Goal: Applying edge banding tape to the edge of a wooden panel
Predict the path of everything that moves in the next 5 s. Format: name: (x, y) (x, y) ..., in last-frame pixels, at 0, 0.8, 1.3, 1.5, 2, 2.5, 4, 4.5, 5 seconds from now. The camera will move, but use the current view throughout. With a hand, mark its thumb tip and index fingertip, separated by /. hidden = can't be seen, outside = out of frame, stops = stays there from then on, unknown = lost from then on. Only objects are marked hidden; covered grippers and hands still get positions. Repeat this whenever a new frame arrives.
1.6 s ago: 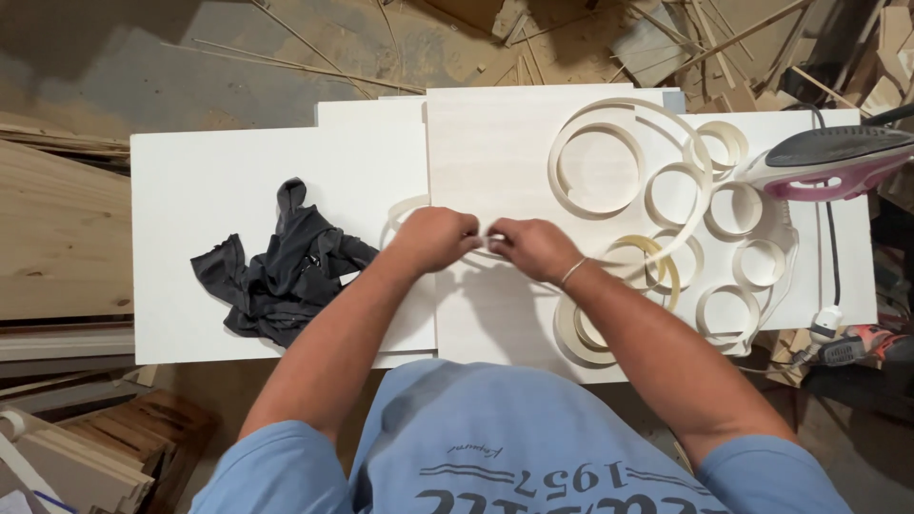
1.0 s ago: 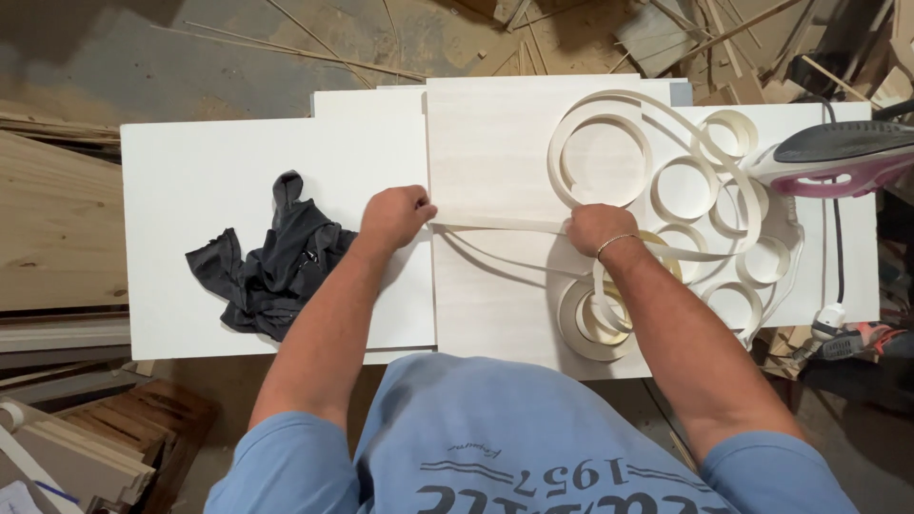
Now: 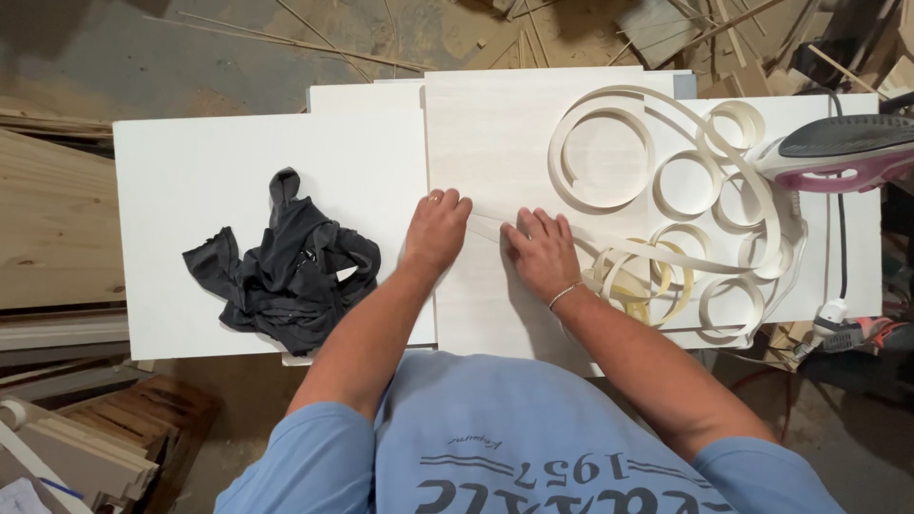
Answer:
long loosely coiled cream edge banding strip: (651, 154) (652, 156) (658, 162) (658, 165) (658, 163) (658, 157) (660, 155) (666, 143) (665, 141)
edge banding roll with yellowish loose loops: (628, 288) (633, 294) (606, 311) (605, 316) (609, 311) (605, 310) (608, 304) (612, 296) (613, 295)
left hand: (460, 214)/(462, 212) (465, 228)/(455, 218) (465, 226)/(455, 214) (463, 225)/(452, 214) (445, 216)/(431, 197) (447, 216)/(432, 191) (517, 235)/(525, 229) (520, 224)/(524, 221) (521, 222)/(528, 216)
right hand: (509, 246)/(504, 229) (528, 234)/(537, 232) (575, 247)/(585, 244) (560, 254)/(572, 250) (556, 222)/(568, 226) (562, 221)/(573, 228) (559, 229)/(574, 232) (582, 229)/(594, 229) (579, 228)/(584, 219)

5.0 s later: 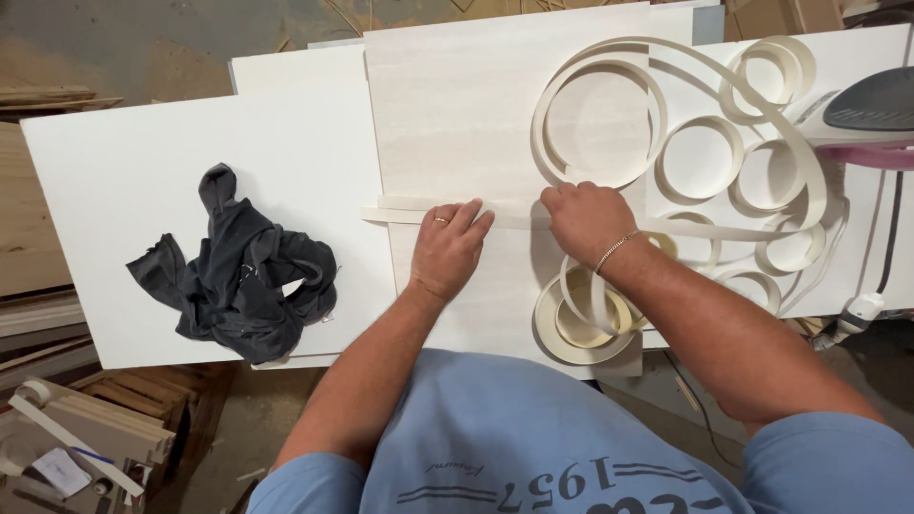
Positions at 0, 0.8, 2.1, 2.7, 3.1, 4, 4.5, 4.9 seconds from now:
long loosely coiled cream edge banding strip: (663, 117) (662, 115) (661, 112) (663, 118) (664, 129) (656, 150) (659, 159) (658, 157)
edge banding roll with yellowish loose loops: (588, 307) (588, 307) (623, 282) (625, 283) (621, 284) (623, 295) stops
left hand: (482, 223)/(490, 216) (483, 223)/(490, 216) (436, 241)/(414, 207) (411, 217)/(412, 205) (406, 216)/(409, 206) (411, 246)/(405, 217) (434, 272)/(406, 222) (456, 275)/(454, 229)
right hand: (557, 222)/(563, 210) (528, 225)/(535, 219) (510, 279)/(520, 227) (509, 280)/(518, 227) (507, 276)/(520, 225) (498, 287)/(519, 228) (484, 300)/(518, 235) (483, 299)/(519, 233)

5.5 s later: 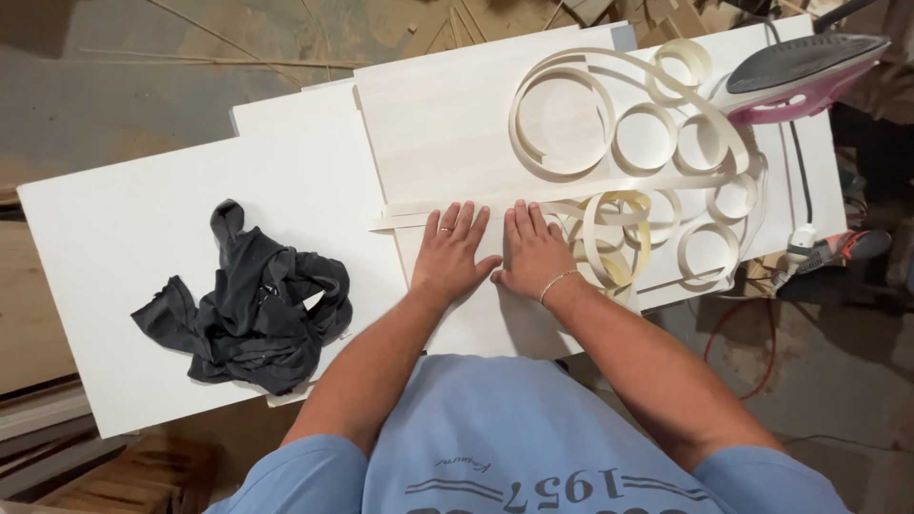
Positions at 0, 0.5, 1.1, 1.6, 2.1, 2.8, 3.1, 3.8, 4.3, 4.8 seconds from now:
long loosely coiled cream edge banding strip: (611, 117) (610, 99) stops
edge banding roll with yellowish loose loops: (611, 248) (612, 236) (612, 223) stops
left hand: (503, 262)/(485, 212) (496, 229)/(484, 200) (450, 205)/(448, 197) (444, 206)/(442, 199) stops
right hand: (492, 278)/(510, 215) (499, 269)/(509, 207) (504, 262)/(507, 202) stops

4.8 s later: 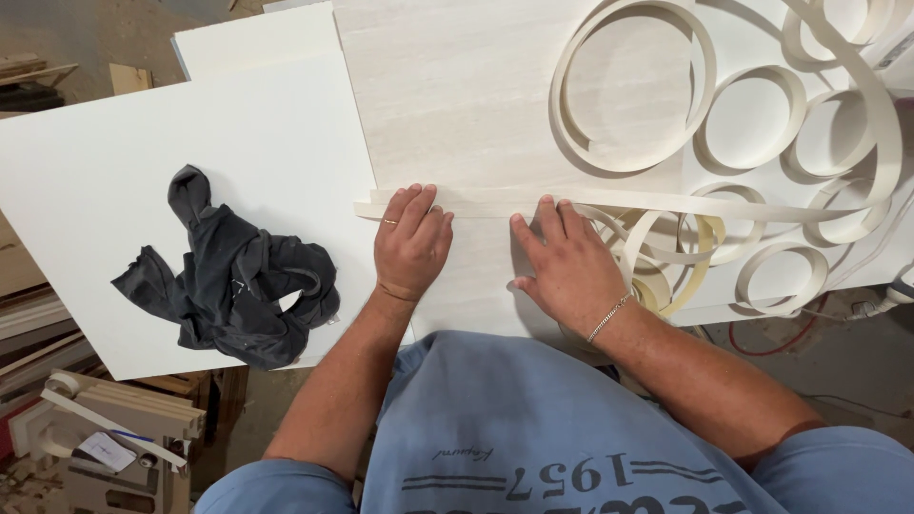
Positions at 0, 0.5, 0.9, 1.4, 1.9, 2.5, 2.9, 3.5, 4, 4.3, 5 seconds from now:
long loosely coiled cream edge banding strip: (710, 83) (711, 87) (709, 100) (706, 110) (705, 117) stops
edge banding roll with yellowish loose loops: (663, 267) (662, 270) (654, 283) (651, 288) (652, 289) (651, 289) (650, 288) (652, 291) (651, 290) (652, 290) (654, 282)
left hand: (452, 212)/(440, 211) (451, 213)/(439, 210) (475, 215)/(442, 219) (441, 208)/(420, 204) (399, 203)/(374, 192) (393, 206)/(372, 207) (392, 209)/(372, 206) (385, 188)/(373, 202) (382, 179)/(373, 195) (383, 185)/(373, 198) (387, 207)/(372, 188)
right hand: (517, 285)/(516, 220) (517, 282)/(515, 219) (497, 285)/(505, 217) stops

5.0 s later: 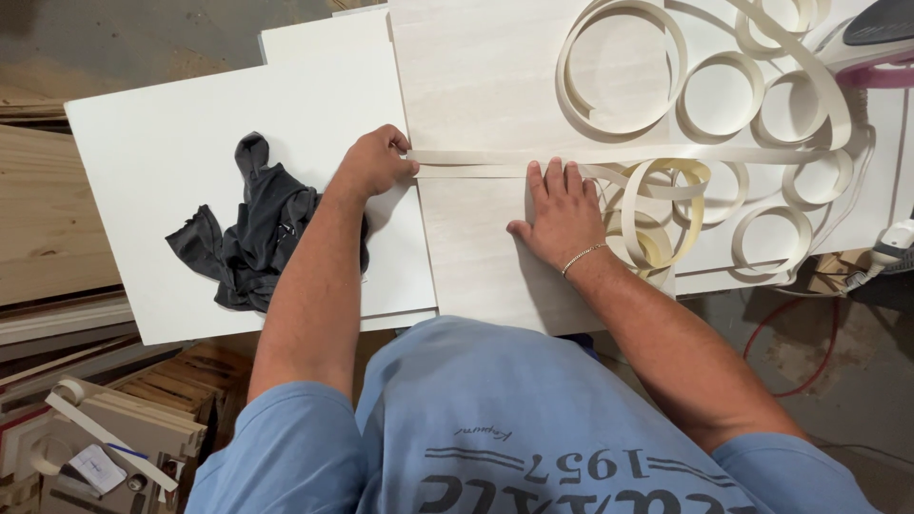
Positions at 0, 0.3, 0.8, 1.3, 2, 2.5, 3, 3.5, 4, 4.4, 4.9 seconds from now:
long loosely coiled cream edge banding strip: (684, 69) (685, 68) (686, 69) (683, 62) (638, 58) (607, 67) (575, 86) (581, 93) (575, 86) (665, 31) outside
edge banding roll with yellowish loose loops: (654, 221) (653, 221) (653, 222) (655, 221) (649, 220) (645, 222) (634, 229) (625, 232) (618, 225) (644, 213) (661, 209)
left hand: (417, 169)/(404, 155) (414, 169)/(405, 156) (425, 165)/(405, 163) (437, 158)/(408, 140) (495, 216)/(460, 162) (450, 167)/(448, 160) (446, 175)/(447, 168) (501, 225)/(499, 180) (480, 222)/(455, 168) (487, 212)/(447, 164) (502, 208)/(457, 163)
right hand: (508, 226)/(534, 166) (508, 225)/(534, 166) (509, 226)/(535, 165) (509, 226)/(535, 165) (514, 229)/(534, 168) (511, 229)/(530, 167) (513, 231)/(526, 169) (519, 221)/(525, 166) (505, 223)/(518, 168) (534, 232)/(538, 170) (558, 236)/(554, 173)

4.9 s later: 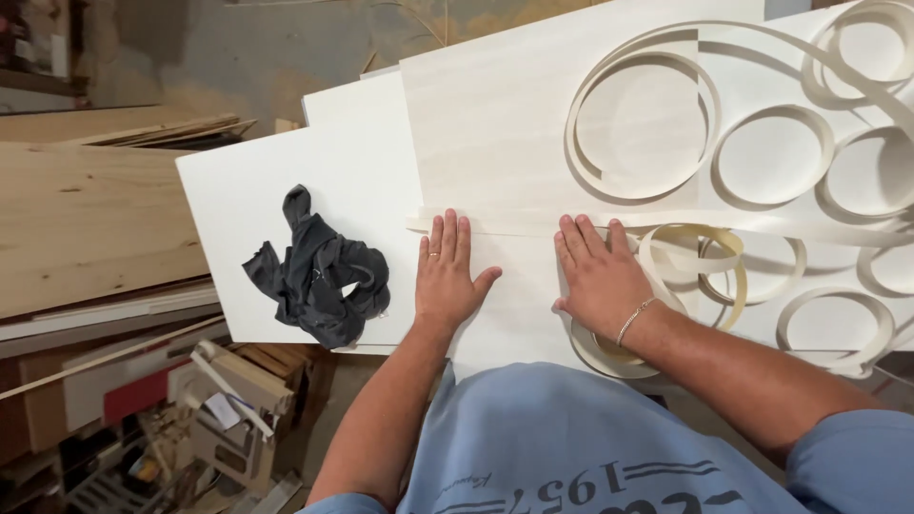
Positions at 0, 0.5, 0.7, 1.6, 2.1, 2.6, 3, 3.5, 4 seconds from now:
black cloth: (317, 274) (317, 274) (317, 274) (317, 274) (317, 274) (317, 274) (314, 269) (290, 303) (281, 312)
long loosely coiled cream edge banding strip: (715, 121) (794, 98) (803, 121) (595, 321) (526, 310) stops
edge banding roll with yellowish loose loops: (674, 288) (678, 285) (678, 288) (632, 337) (632, 333) (541, 367) (461, 329) (394, 291) (336, 282)
left hand: (502, 271)/(464, 222) (507, 271)/(467, 218) (508, 272)/(468, 218) (484, 275)/(470, 234) (471, 289)/(465, 266) (412, 348)/(402, 332) (353, 298)/(304, 259) (289, 313)/(269, 293) (284, 321)/(252, 310)
right hand: (558, 304)/(559, 238) (562, 303)/(566, 234) (562, 303)/(566, 234) (561, 402)/(596, 362) (584, 381)/(614, 356) (493, 412)/(525, 409) (478, 388)/(488, 380) (427, 341)/(426, 330) (394, 317)/(388, 309)

